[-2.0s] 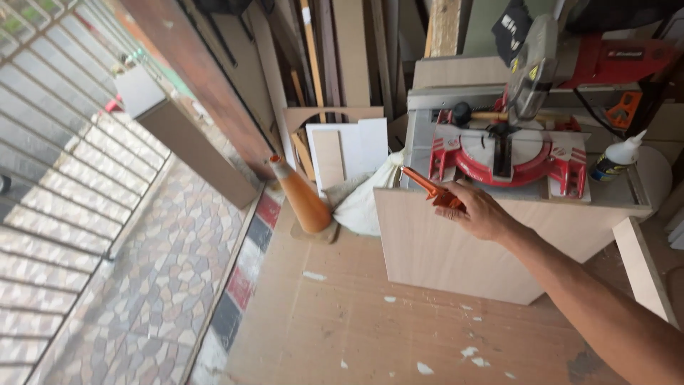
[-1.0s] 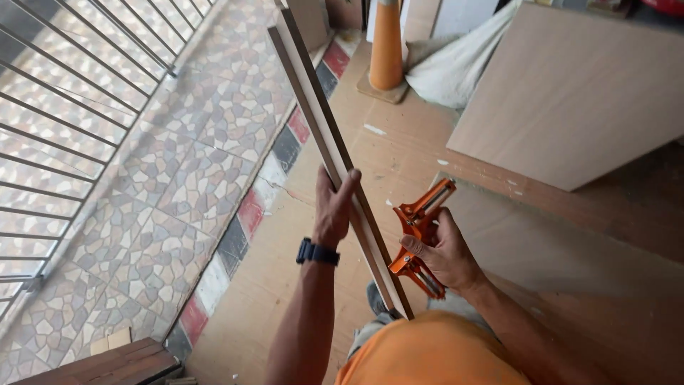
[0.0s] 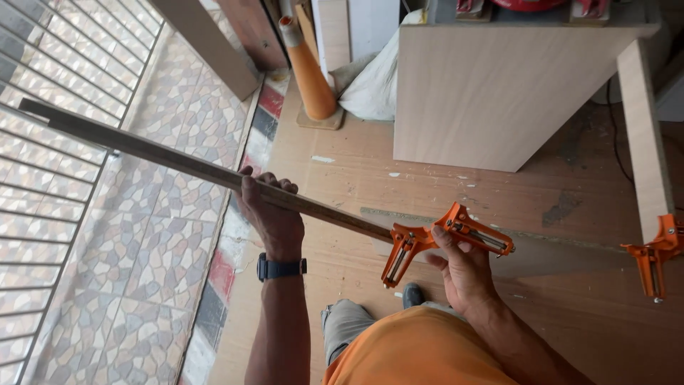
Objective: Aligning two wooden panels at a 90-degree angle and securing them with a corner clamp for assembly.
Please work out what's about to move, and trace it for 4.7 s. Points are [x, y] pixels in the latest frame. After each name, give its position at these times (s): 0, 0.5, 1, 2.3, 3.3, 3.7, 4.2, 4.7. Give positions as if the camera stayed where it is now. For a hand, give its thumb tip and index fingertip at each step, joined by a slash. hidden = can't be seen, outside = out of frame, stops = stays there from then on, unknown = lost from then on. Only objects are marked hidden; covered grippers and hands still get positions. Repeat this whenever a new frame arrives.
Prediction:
orange corner clamp: [427, 236] [413, 235] [391, 242] [362, 218] [381, 191] [383, 194] [383, 197] [380, 191]
narrow wooden panel: [219, 175] [218, 149] [215, 178] [318, 80] [388, 96] [398, 98] stops
left hand: [246, 177]/[247, 171] [221, 148]/[233, 141] [203, 170]/[224, 167] [355, 204]/[355, 169] [385, 182]/[381, 169] [387, 186]/[384, 171] [386, 186]/[389, 168] [390, 164]/[387, 172]
right hand: [435, 230]/[443, 223] [415, 230]/[427, 221] [398, 235]/[411, 228] [390, 265]/[394, 245] [389, 210]/[394, 211] [387, 212]/[392, 213] [385, 214]/[391, 214] [383, 213]/[387, 216]

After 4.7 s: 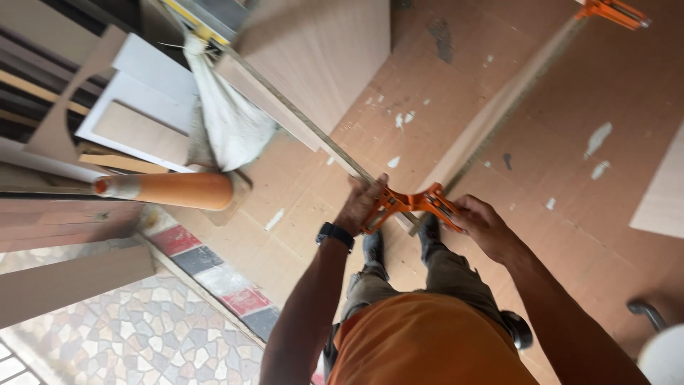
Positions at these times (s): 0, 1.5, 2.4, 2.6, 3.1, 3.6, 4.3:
orange corner clamp: [409, 202] [418, 207] stops
narrow wooden panel: [310, 126] [313, 137] [313, 137] [315, 137] [314, 143] [315, 144] [308, 137]
left hand: [385, 175]/[378, 180] [398, 188]/[382, 190] stops
right hand: [447, 216]/[446, 212] [457, 220]/[451, 202] [461, 218]/[451, 195] [463, 220]/[452, 196] [467, 224]/[468, 210] [482, 219]/[473, 212] [468, 227]/[470, 216]

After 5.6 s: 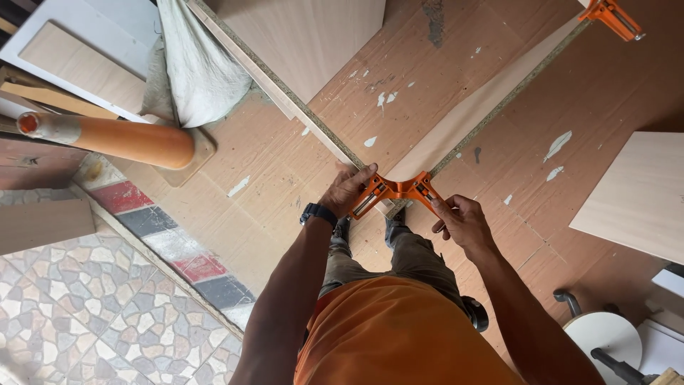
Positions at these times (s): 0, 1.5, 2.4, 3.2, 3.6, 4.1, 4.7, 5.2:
left hand: [377, 170]/[373, 183] [385, 178]/[354, 171] [387, 179]/[355, 175] [386, 181]/[356, 175] [384, 181]/[358, 174] [381, 182]/[356, 175] stops
right hand: [430, 200]/[436, 215] [430, 199]/[432, 209] [427, 199]/[428, 209] [454, 219]/[454, 215] [449, 203]/[449, 204] [439, 227]/[433, 234] [451, 221]/[432, 226] [453, 215]/[436, 232]

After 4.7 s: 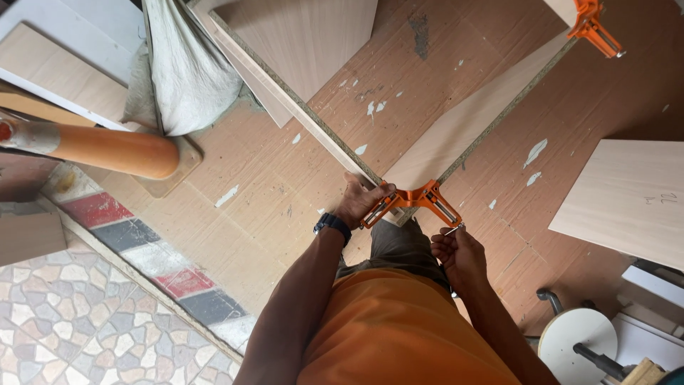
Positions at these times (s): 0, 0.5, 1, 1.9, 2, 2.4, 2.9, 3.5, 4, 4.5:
narrow wooden panel: [299, 109] [297, 109] [300, 109] [294, 116] [296, 117] [292, 117] [302, 122] stops
left hand: [397, 186]/[367, 182] [396, 187]/[365, 183] [398, 187]/[368, 183] [394, 192]/[362, 187] [395, 193]/[363, 187] [396, 194]/[363, 187] [387, 186]/[345, 177] [389, 191]/[362, 183] stops
right hand: [462, 226]/[443, 231] [465, 219]/[449, 237] [457, 227]/[455, 235] [453, 234]/[451, 231] [456, 233]/[452, 231] [461, 228]/[448, 231] [459, 224]/[443, 234] [454, 186]/[444, 190] [444, 191]/[440, 190] [428, 199]/[423, 207]

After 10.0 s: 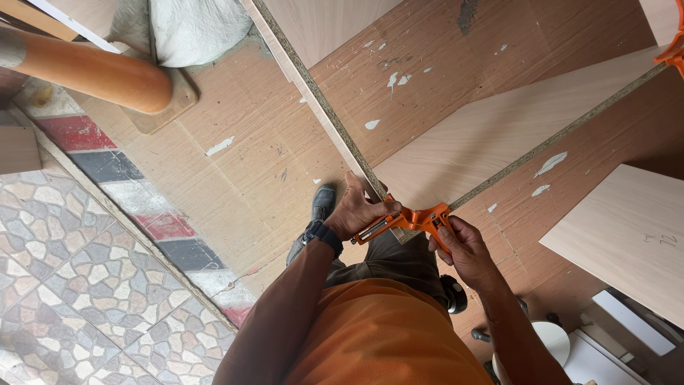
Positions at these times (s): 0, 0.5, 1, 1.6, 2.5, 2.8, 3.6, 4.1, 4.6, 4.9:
narrow wooden panel: [317, 104] [316, 101] [315, 100] [313, 101] [316, 102] [312, 96] [318, 109] [337, 123] stops
right hand: [440, 227]/[432, 234] [441, 227]/[432, 233] [467, 255]/[454, 248] [458, 256]/[458, 268] [467, 241]/[451, 268] [457, 263]/[464, 240] [465, 259]/[435, 264] [356, 170]/[376, 150] [354, 183]/[368, 171] [345, 176]/[360, 151]

